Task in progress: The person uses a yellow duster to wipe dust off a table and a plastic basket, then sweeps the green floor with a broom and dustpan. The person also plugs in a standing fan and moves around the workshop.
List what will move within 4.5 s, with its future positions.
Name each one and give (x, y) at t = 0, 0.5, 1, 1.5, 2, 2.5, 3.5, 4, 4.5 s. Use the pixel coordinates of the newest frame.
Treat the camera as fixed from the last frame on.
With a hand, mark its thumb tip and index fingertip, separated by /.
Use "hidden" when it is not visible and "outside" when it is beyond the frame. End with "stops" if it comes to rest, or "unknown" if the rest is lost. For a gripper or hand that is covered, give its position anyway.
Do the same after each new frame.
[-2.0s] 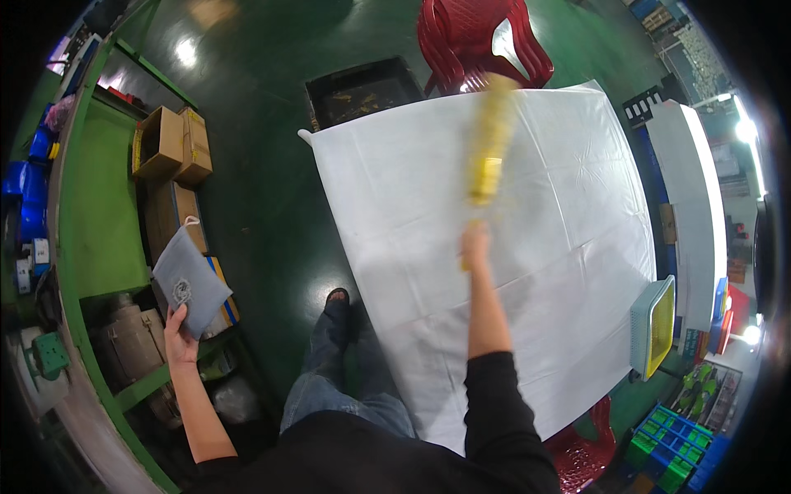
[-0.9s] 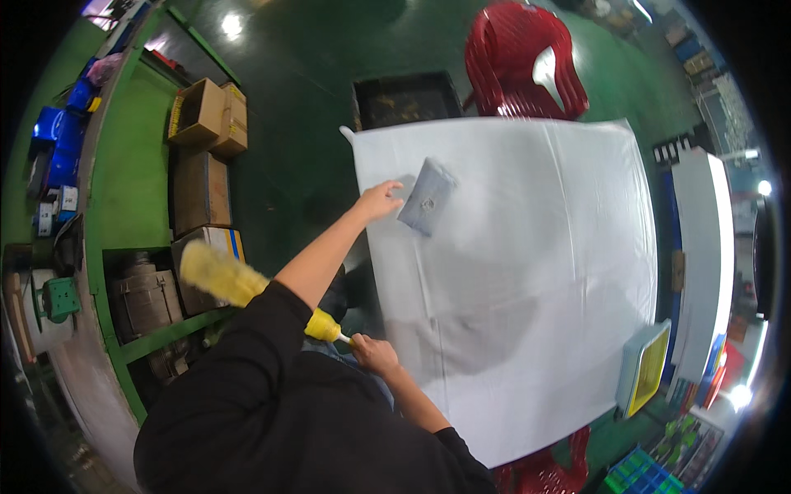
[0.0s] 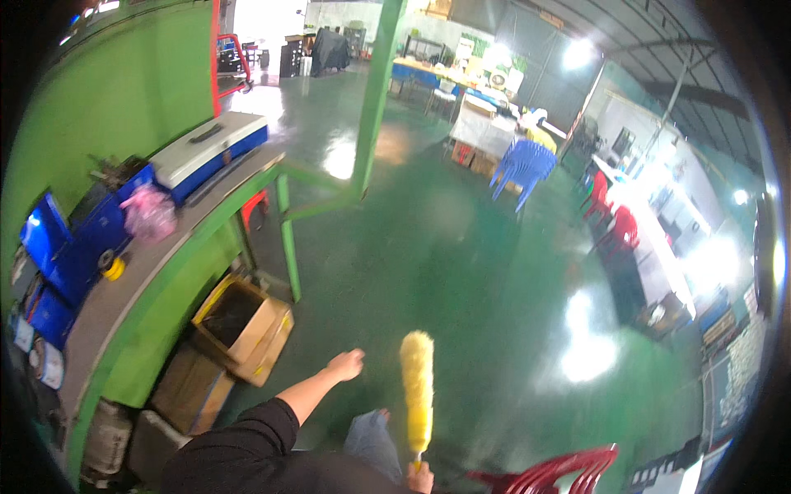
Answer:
yellow duster: (419, 405) (456, 244) (441, 172) (431, 137) (395, 119) (352, 88) (314, 71) (303, 67) (293, 64)
left hand: (360, 362)/(361, 357) (368, 289)/(367, 293) (418, 161)/(417, 164) (356, 191)/(354, 194) (365, 91)/(365, 93) (319, 118)/(317, 120) (283, 89)/(281, 91) (278, 69)/(278, 71) (262, 73)/(261, 74)
right hand: (409, 464)/(418, 467) (476, 287)/(481, 293) (459, 241)/(463, 244) (440, 147)/(442, 148) (404, 129)/(407, 130) (363, 92)/(365, 92) (319, 73)/(320, 73) (311, 81)/(313, 82) (295, 65)/(296, 65)

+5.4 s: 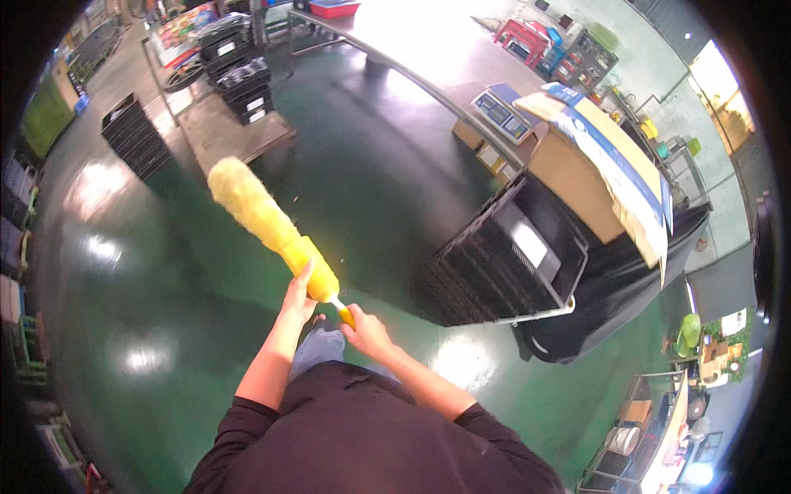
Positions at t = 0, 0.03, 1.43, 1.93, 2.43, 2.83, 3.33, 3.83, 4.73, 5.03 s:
yellow duster: (284, 240) (290, 217) (436, 46) (515, 81) (532, 87) (512, 99) (534, 91) (569, 141) (550, 94) (538, 86)
small white cardboard box: hidden hidden (578, 137) (578, 137) (578, 137) (579, 135) (589, 139) (569, 91) (581, 136) (575, 139)
left hand: (308, 270)/(318, 271) (316, 249)/(326, 252) (433, 30)/(434, 27) (484, 63)/(485, 66) (509, 71)/(508, 73) (487, 70)/(487, 71) (509, 77)/(508, 78) (550, 128)/(549, 130) (533, 90)/(531, 89) (531, 91)/(528, 94)
right hand: (343, 328)/(348, 318) (342, 308)/(347, 301) (421, 54)/(419, 60) (485, 56)/(489, 58) (512, 79)/(512, 79) (565, 118)/(567, 119) (581, 125)/(582, 127) (565, 87)/(565, 88) (571, 127)/(571, 128) (542, 97)/(543, 104)

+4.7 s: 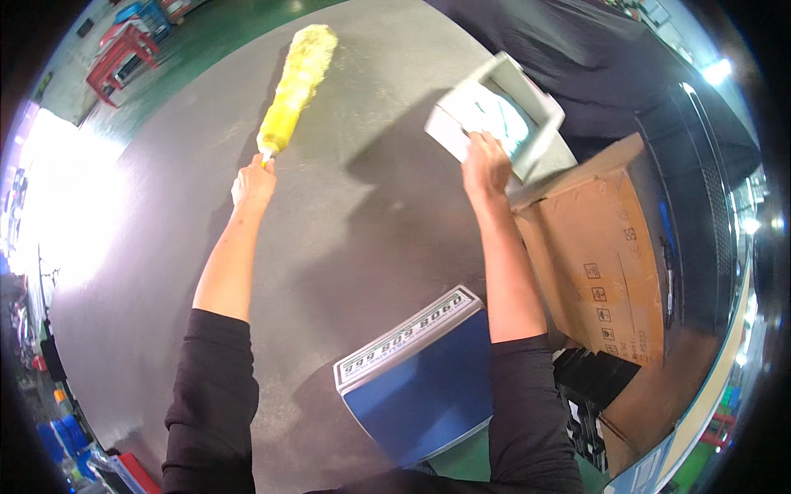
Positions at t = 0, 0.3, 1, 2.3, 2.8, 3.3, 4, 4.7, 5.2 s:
yellow duster: (290, 99) (266, 144) (304, 67) (258, 91) (156, 345) (183, 330) (253, 409) (359, 416) (244, 442)
small white cardboard box: (497, 120) (499, 150) stops
left hand: (273, 160)/(263, 156) (289, 186)/(295, 195) (216, 318)/(196, 306) (215, 318)/(194, 304) (163, 340)/(179, 327) (195, 389)/(214, 369) outside outside outside
right hand: (477, 142)/(474, 143) (351, 189)/(360, 180) (305, 108)/(316, 89) (295, 158)/(296, 131) (249, 371)/(233, 347) (253, 370)/(256, 376) (330, 453)/(339, 446) (381, 456)/(392, 454) (317, 472)/(325, 468)

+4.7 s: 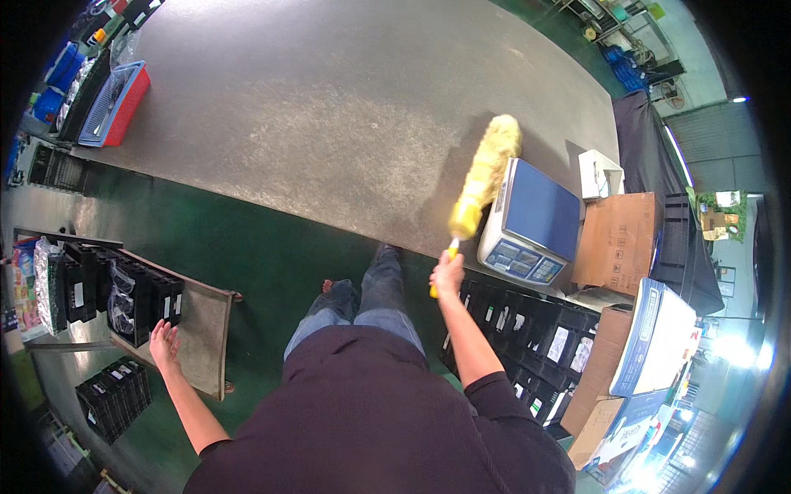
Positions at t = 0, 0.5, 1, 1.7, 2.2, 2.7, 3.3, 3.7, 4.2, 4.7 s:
yellow duster: (477, 195) (384, 128) (205, 181) (256, 84) (177, 67) (160, 62) (259, 37) (248, 77) (351, 65) outside
nested blue and red plastic baskets: (116, 105) (116, 105) (116, 105) (113, 106) (83, 179) (48, 263) (59, 261) (62, 208) (108, 126) (129, 104)
left hand: (159, 323)/(160, 316) (129, 258)/(132, 248) (113, 176)/(117, 170) (109, 139)/(114, 149) (89, 249)/(92, 250) (74, 328)/(78, 327) (81, 329)/(86, 325) (70, 273)/(75, 271) (100, 184)/(103, 185) (113, 155)/(115, 153)
right hand: (436, 251)/(439, 260) (391, 209)/(394, 216) (286, 180)/(292, 173) (304, 122)/(310, 115) (210, 98)/(217, 92) (177, 100)/(183, 92) (257, 92)/(265, 86) (261, 161)/(266, 152) (336, 152)/(351, 142) (275, 34)/(290, 24)

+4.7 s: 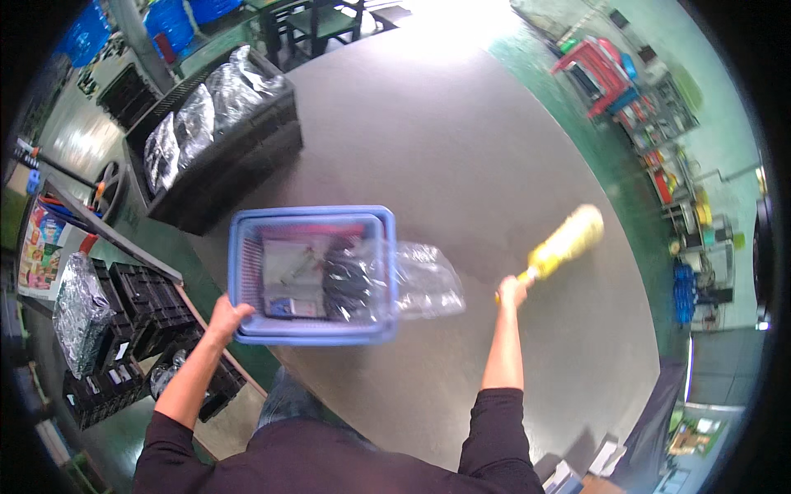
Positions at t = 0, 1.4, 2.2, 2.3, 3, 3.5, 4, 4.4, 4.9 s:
yellow duster: (554, 249) (462, 59) (341, 77) (327, 112) (326, 375) (521, 450) (521, 493) outside outside
nested blue and red plastic baskets: (313, 275) (305, 289) (318, 280) (321, 283) (220, 322) (249, 229) (333, 232) (328, 231) (318, 224)
left hand: (250, 308)/(251, 296) (240, 298)/(215, 288) (255, 284)/(240, 268) (259, 286)/(248, 275) (171, 386)/(172, 384) (198, 301)/(202, 297) (276, 283)/(278, 274) (272, 276)/(275, 268) (261, 269)/(264, 262)
right hand: (512, 282)/(529, 277) (456, 90)/(462, 91) (390, 125)/(385, 110) (388, 149)/(378, 131) (410, 415)/(391, 402) (465, 469)/(474, 465) (494, 493)/(487, 490) outside/(473, 493) outside/(478, 492)

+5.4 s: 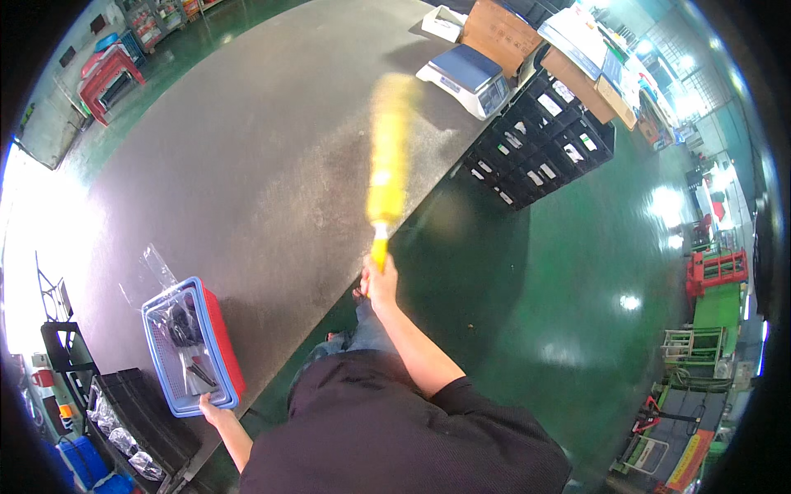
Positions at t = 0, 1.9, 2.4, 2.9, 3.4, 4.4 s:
yellow duster: (388, 170) (417, 204) (553, 139) (495, 45) (542, 114) (537, 151)
nested blue and red plastic baskets: (194, 347) (171, 389) (163, 381) stops
left hand: (205, 391)/(207, 391) (168, 325)/(151, 334) (306, 186)/(296, 170) (345, 134)/(344, 124) (365, 100)/(366, 93) (490, 111)/(496, 107)
right hand: (361, 253)/(365, 250) (470, 250)/(477, 242) (574, 186)/(580, 181) (516, 66)/(519, 55) (567, 141)/(569, 131) (557, 189)/(559, 175)

